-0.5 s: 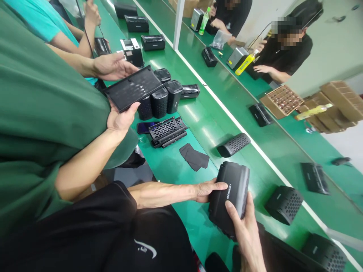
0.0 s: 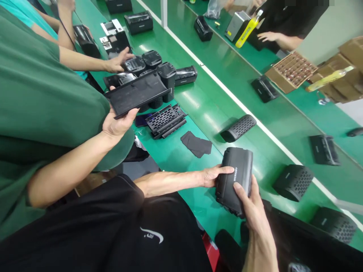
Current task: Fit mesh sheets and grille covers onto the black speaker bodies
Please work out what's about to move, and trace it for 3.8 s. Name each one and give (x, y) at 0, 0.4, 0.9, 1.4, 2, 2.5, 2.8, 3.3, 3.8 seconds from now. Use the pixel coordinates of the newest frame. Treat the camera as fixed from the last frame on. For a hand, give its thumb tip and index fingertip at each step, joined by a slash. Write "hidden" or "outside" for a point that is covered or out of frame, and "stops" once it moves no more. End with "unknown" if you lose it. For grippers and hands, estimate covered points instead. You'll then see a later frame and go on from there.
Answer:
perforated grille cover with mesh lining: hidden hidden (229, 206) (229, 197) (239, 210) (231, 198) (229, 198) (241, 178) (219, 209)
black speaker body: (235, 180) (239, 174) (248, 201) (246, 195) (256, 204) (243, 195) (241, 193) (230, 186) (226, 202)
right hand: (237, 180)/(251, 174) (229, 190)/(258, 193) (243, 219)/(266, 211) (245, 215)/(275, 207) (257, 224)/(282, 208) (249, 213)/(262, 200) (239, 214)/(256, 201) (230, 213)/(260, 197) (230, 218)/(246, 203)

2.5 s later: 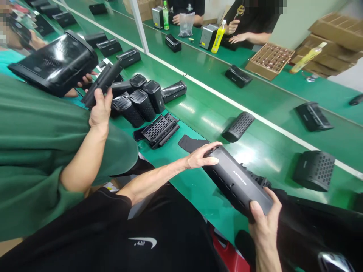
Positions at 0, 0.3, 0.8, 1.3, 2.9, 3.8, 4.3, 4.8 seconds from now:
perforated grille cover with mesh lining: (227, 189) (225, 189) (228, 165) (222, 204) (211, 195) (240, 168) (294, 144) (296, 148)
black speaker body: (238, 183) (237, 181) (221, 175) (231, 195) (218, 187) (247, 152) (290, 142) (293, 144)
perforated grille cover: hidden hidden (250, 182) (250, 182) (250, 182) (250, 182) (247, 186) (245, 188)
left hand: (219, 164)/(224, 144) (216, 168)/(221, 145) (204, 163)/(209, 141) unknown
right hand: (252, 202)/(266, 188) (243, 205)/(262, 190) (228, 203)/(256, 182) (236, 213)/(253, 195) (226, 203)/(228, 198) (256, 185)/(252, 182) (302, 154)/(290, 151) (254, 188)/(262, 195)

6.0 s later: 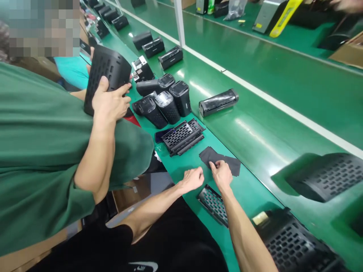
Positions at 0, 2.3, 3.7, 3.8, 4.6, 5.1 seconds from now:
perforated grille cover: (214, 206) (214, 206) (214, 206) (214, 206) (217, 205) (222, 207)
black mesh sheet: (216, 161) (248, 218) (224, 209) (226, 209) (214, 212) (219, 213)
left hand: (193, 148)/(193, 146) (229, 176)/(225, 165) (217, 197)/(216, 196) (216, 197)/(217, 197) (206, 195)/(209, 186) (211, 192)/(211, 186)
right hand: (214, 165)/(215, 168) (263, 217)/(260, 224) (236, 220)/(235, 221) (239, 222)/(237, 220) (230, 215)/(239, 213) (237, 211)/(242, 215)

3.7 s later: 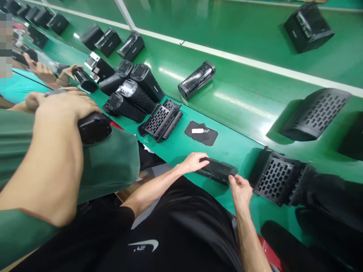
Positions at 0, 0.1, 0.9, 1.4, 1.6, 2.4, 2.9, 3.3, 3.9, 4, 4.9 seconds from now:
perforated grille cover: (214, 174) (214, 174) (213, 170) (216, 168) (220, 170) (233, 178) stops
black mesh sheet: (217, 169) (219, 168) (211, 176) (214, 174) (219, 173) (233, 179) stops
left hand: (209, 162)/(209, 161) (208, 162)/(209, 162) (201, 165)/(201, 156) (203, 159)/(202, 155) (206, 160)/(207, 154) (216, 159)/(219, 156) (214, 160)/(218, 154) (213, 161)/(218, 155) stops
right hand: (230, 174)/(231, 176) (233, 175)/(232, 174) (226, 173)/(234, 169) (229, 166)/(235, 168) (237, 168)/(243, 169) (257, 184)/(261, 182) (257, 183)/(263, 182) (257, 182)/(262, 182) stops

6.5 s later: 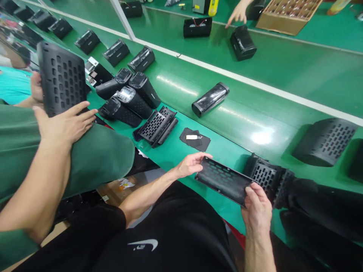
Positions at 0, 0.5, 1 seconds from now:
left hand: (203, 171)/(212, 159) (203, 169)/(211, 158) (202, 159)/(210, 158)

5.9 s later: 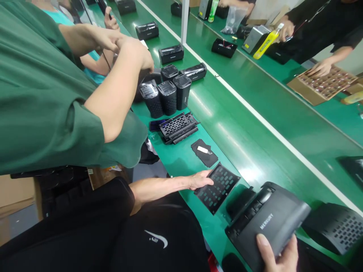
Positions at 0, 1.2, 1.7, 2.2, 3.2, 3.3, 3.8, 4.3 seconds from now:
perforated grille cover: (217, 187) hidden (225, 185) hidden (226, 227) (222, 217) (229, 208) (222, 243)
black speaker body: hidden (252, 198) (242, 193) (244, 192) (243, 227) (237, 219) (218, 202) (233, 235)

